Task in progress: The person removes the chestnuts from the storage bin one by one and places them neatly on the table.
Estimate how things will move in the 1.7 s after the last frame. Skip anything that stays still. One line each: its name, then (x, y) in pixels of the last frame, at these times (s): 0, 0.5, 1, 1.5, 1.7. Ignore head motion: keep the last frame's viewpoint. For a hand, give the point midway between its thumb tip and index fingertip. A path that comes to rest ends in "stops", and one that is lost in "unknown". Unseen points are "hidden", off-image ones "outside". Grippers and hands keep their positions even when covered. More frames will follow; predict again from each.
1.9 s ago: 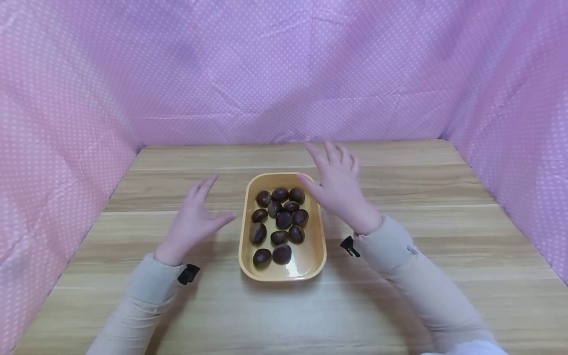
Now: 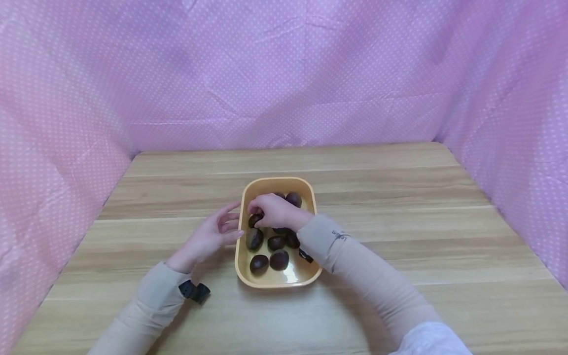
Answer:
dark brown chestnut: (256, 220) (256, 219) (255, 219) (257, 195) (263, 185)
right hand: (249, 223) (251, 223) (249, 220) (252, 197) (257, 188)

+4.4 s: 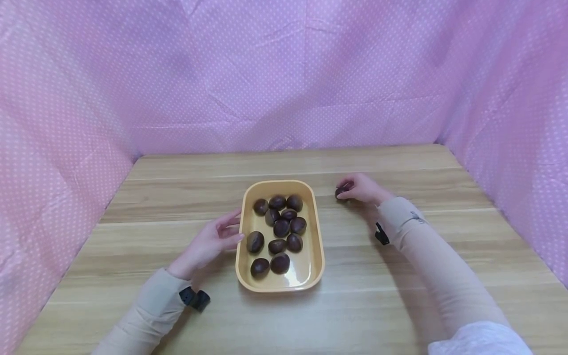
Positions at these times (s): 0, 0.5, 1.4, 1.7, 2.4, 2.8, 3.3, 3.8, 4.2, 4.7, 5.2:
dark brown chestnut: (256, 242) (256, 242) (256, 242) (256, 242) (256, 242) (256, 242) (256, 242) (256, 242) (255, 241) (255, 240) (256, 226)
right hand: (335, 194) (337, 192) (312, 186) (289, 195) (249, 212) (244, 223) (245, 237) (249, 245) (249, 247) (248, 247) (249, 231)

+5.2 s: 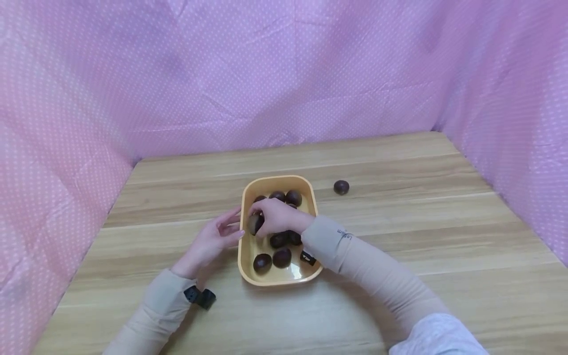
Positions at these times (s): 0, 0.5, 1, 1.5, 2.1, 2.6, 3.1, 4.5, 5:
dark brown chestnut: (256, 223) (254, 210) (266, 210) (296, 214) (338, 195) (362, 185) (361, 184) (356, 184) (356, 184)
right hand: (249, 229) (247, 216) (260, 214) (294, 216) (336, 198) (360, 186) (361, 184) (359, 180) (360, 174)

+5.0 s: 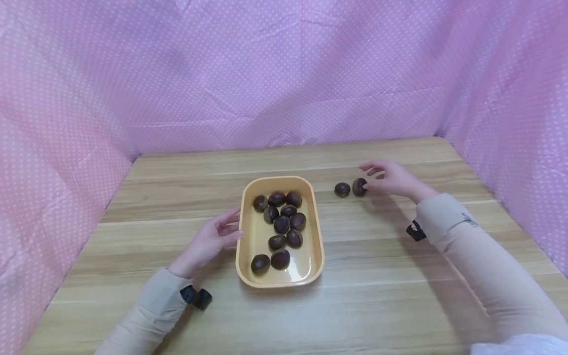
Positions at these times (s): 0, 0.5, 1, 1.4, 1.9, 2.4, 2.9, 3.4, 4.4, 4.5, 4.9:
dark brown chestnut: (260, 263) (260, 263) (260, 263) (260, 263) (260, 263) (260, 263) (260, 263) (259, 263) (253, 232) (253, 230) (257, 216)
right hand: (363, 177) (329, 188) (274, 209) (254, 226) (246, 259) (253, 272) (255, 277) (256, 271) (247, 240) (246, 238) (249, 223)

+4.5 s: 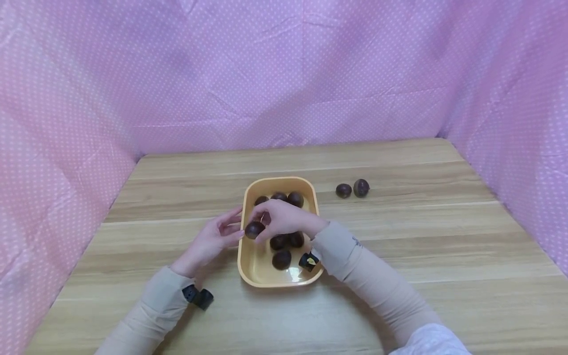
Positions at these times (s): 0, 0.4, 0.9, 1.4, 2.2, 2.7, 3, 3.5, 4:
dark brown chestnut: (255, 230) (258, 215) (283, 206) (323, 202) (376, 192) (383, 181) (382, 180) (382, 185) (382, 186)
right hand: (248, 238) (251, 222) (279, 210) (318, 206) (374, 194) (382, 183) (382, 182) (380, 187) (379, 188)

